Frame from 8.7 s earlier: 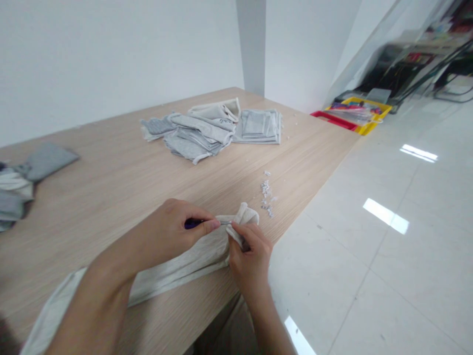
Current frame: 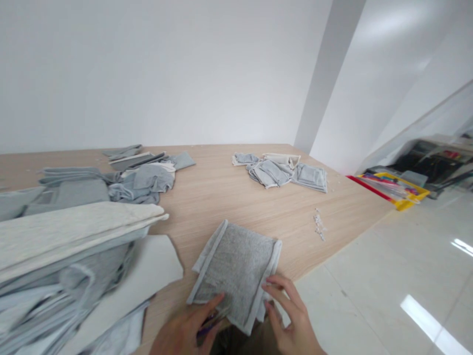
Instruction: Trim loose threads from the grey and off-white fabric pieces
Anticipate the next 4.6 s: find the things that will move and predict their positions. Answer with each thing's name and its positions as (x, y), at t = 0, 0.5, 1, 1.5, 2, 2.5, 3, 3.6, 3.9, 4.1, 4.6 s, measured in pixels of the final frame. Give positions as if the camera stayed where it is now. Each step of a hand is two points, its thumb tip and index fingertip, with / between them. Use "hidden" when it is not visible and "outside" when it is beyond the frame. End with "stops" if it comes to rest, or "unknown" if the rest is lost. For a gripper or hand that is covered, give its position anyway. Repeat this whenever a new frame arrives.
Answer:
purple-handled thread snips: (212, 321) (223, 302) (228, 296) (231, 295) (229, 294) (230, 293) (229, 292) (228, 293) stops
square grey fabric piece: (238, 271) (241, 262) (237, 247) (239, 248) stops
left hand: (212, 321)/(224, 298) (218, 305)/(228, 289) (218, 301)/(230, 275) (219, 301)/(232, 278) (221, 298)/(232, 277) (222, 297)/(232, 277) (221, 297)/(228, 277) stops
right hand: (272, 307)/(261, 290) (276, 285)/(260, 285) (276, 263)/(254, 258) (274, 276)/(262, 275) (272, 279)/(268, 279) (274, 274)/(281, 278) (281, 272)/(283, 274) (282, 275)/(286, 274) (286, 272)/(289, 273) (286, 270)/(291, 273) (286, 269)/(294, 273)

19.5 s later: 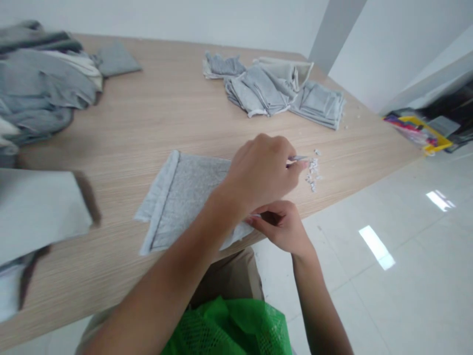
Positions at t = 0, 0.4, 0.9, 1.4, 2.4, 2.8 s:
purple-handled thread snips: (291, 161) (214, 213) (216, 220) stops
square grey fabric piece: (194, 197) (210, 185) (207, 190) stops
left hand: (301, 161)/(285, 171) (234, 212)/(240, 195) (232, 226)/(239, 212) (234, 225)/(240, 216) (230, 225)/(234, 218) (234, 221)/(237, 217)

